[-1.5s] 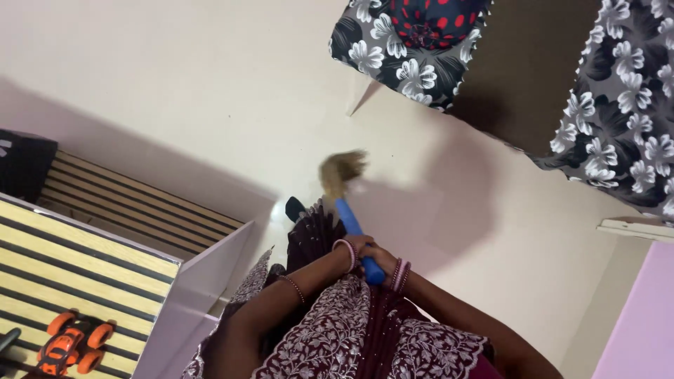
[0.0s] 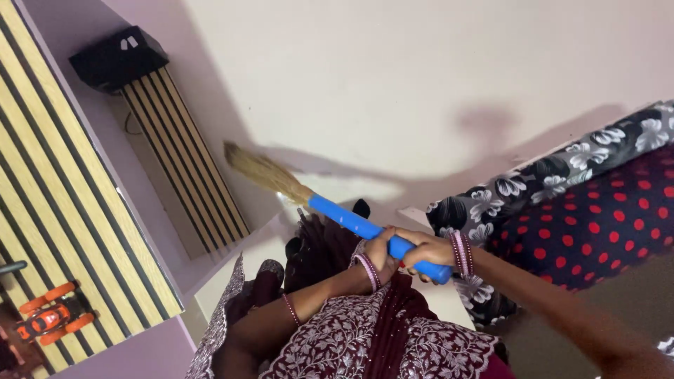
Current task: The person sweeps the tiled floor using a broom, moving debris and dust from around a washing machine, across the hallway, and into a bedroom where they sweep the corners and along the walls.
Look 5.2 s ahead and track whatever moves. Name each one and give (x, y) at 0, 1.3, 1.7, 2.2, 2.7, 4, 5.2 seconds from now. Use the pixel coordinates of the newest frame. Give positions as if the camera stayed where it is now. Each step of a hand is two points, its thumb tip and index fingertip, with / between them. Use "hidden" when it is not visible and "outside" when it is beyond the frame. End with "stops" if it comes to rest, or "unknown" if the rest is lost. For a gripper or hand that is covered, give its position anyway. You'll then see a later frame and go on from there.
grass broom with blue handle: (321, 205) (317, 117) (278, 79) (254, 73) (275, 84) (305, 143) (259, 115)
left hand: (390, 227)/(398, 230) (360, 129)/(370, 131) (365, 91)/(370, 96) (306, 75)/(313, 74) (351, 53)/(363, 56) (336, 73)/(345, 80) (318, 108)/(310, 121)
right hand: (407, 266)/(383, 236) (356, 148)/(352, 138) (362, 90)/(341, 79) (299, 80)/(291, 77) (350, 32)/(322, 40) (370, 72)/(354, 81) (315, 110)/(320, 120)

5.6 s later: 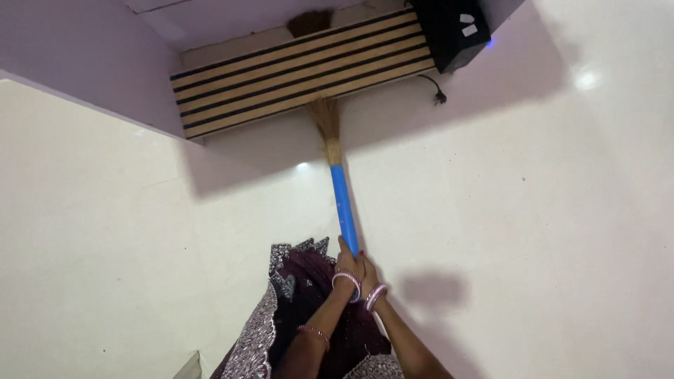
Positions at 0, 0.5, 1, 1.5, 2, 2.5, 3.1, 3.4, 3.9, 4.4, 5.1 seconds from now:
grass broom with blue handle: (337, 171) (405, 213) (448, 222) (433, 330) (496, 303) (332, 257) (377, 278) (336, 246) (628, 286) outside outside
left hand: (360, 253)/(336, 236) (395, 318)/(375, 282) (442, 320)/(415, 278) outside outside (411, 345)/(413, 353) outside (434, 326)/(435, 343) outside outside outside/(664, 357)
right hand: (361, 255)/(348, 257) (375, 298)/(370, 290) (435, 313)/(419, 310) outside outside outside outside outside outside outside outside

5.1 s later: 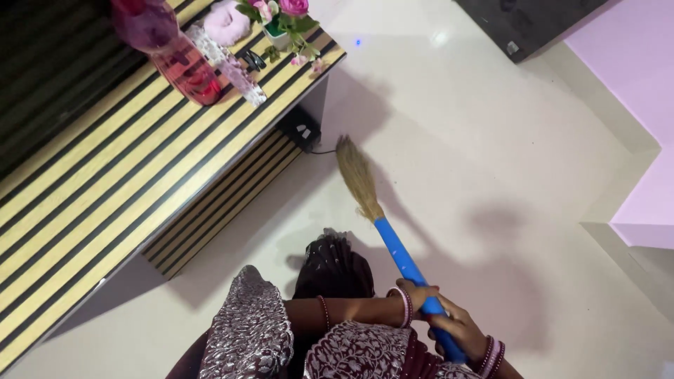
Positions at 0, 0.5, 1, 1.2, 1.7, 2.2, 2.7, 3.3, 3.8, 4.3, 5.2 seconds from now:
grass broom with blue handle: (384, 228) (387, 222) (443, 203) (437, 171) (385, 149) (389, 170) (395, 169) (386, 159) (401, 149) (425, 172) (336, 240)
left hand: (436, 287)/(415, 286) (428, 258)/(428, 268) (503, 266)/(477, 270) (472, 238)/(448, 235) (394, 200)/(379, 195) (363, 227)/(351, 216) (354, 228)/(343, 216) (387, 212)/(379, 205) (413, 202)/(403, 201) (451, 222)/(446, 232) (386, 256)/(391, 265)
right hand: (432, 316)/(423, 294) (424, 269)/(419, 268) (510, 282)/(498, 266) (466, 256)/(465, 242) (379, 165)/(378, 161) (332, 171)/(334, 169) (277, 187)/(277, 183) (400, 196)/(405, 185) (404, 212)/(406, 212) (442, 244)/(438, 228) (387, 284)/(382, 276)

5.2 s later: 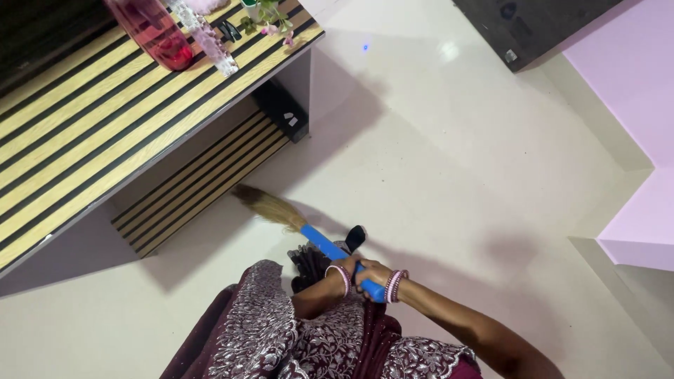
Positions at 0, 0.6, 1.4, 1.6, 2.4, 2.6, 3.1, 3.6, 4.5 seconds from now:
grass broom with blue handle: (310, 233) (359, 211) (404, 178) (400, 199) (414, 160) (402, 172) (378, 228) (293, 360) (336, 249)
left hand: (359, 253)/(365, 263) (404, 268)/(388, 261) (447, 234)/(447, 237) (459, 242)/(463, 251) (425, 237)/(404, 241) (394, 250)/(371, 241) (325, 288)/(316, 269) (227, 363)/(224, 341) (278, 270)/(268, 252)
right hand: (356, 280)/(353, 273) (394, 296)/(391, 272) (444, 254)/(439, 226) (465, 260)/(450, 245) (413, 250)/(416, 240) (372, 254)/(382, 243) (298, 279)/(313, 275) (228, 333)/(233, 347) (260, 256)/(289, 272)

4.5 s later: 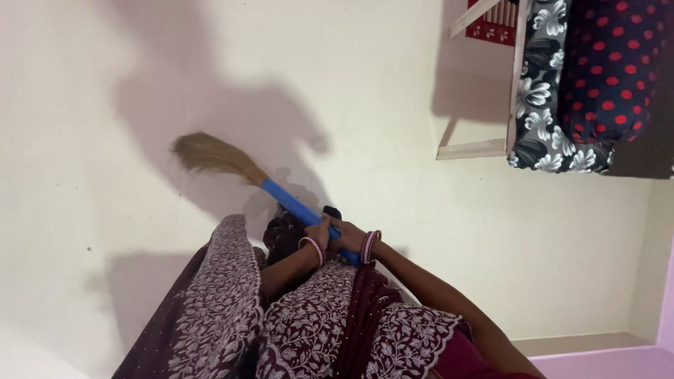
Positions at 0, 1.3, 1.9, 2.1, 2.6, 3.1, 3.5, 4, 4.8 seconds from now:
grass broom with blue handle: (270, 186) (358, 140) (455, 154) (410, 118) (421, 94) (423, 107) (410, 128) (487, 250) (429, 150)
left hand: (326, 213)/(319, 227) (388, 180)/(360, 177) (438, 183)/(427, 182) (411, 158)/(395, 157) (414, 151)/(395, 145) (426, 146)/(420, 144) (408, 192)/(401, 203) (452, 286)/(442, 283) (432, 194)/(426, 200)
right hand: (329, 248)/(321, 212) (389, 200)/(384, 183) (434, 177)/(434, 175) (403, 151)/(400, 148) (399, 147)/(417, 143) (403, 142)/(406, 138) (415, 194)/(415, 182) (455, 280)/(455, 279) (436, 197)/(426, 189)

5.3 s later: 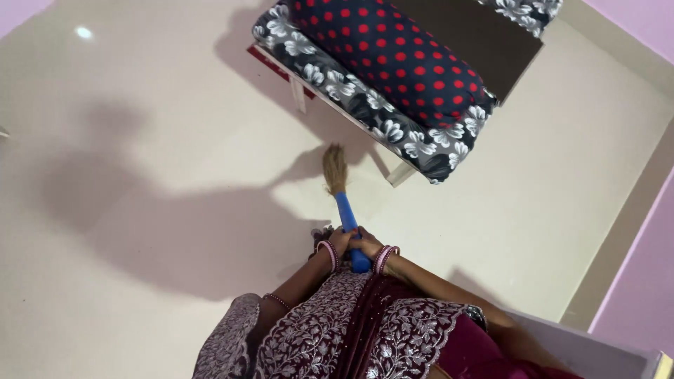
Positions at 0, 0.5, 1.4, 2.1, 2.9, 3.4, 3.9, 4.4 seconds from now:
grass broom with blue handle: (342, 200) (215, 181) outside outside outside outside outside outside
left hand: (357, 228)/(356, 231) (258, 187)/(266, 187) (166, 22)/(173, 36) outside outside outside outside outside
right hand: (348, 244)/(348, 231) (263, 203)/(259, 196) (130, 9)/(151, 9) outside outside outside outside outside

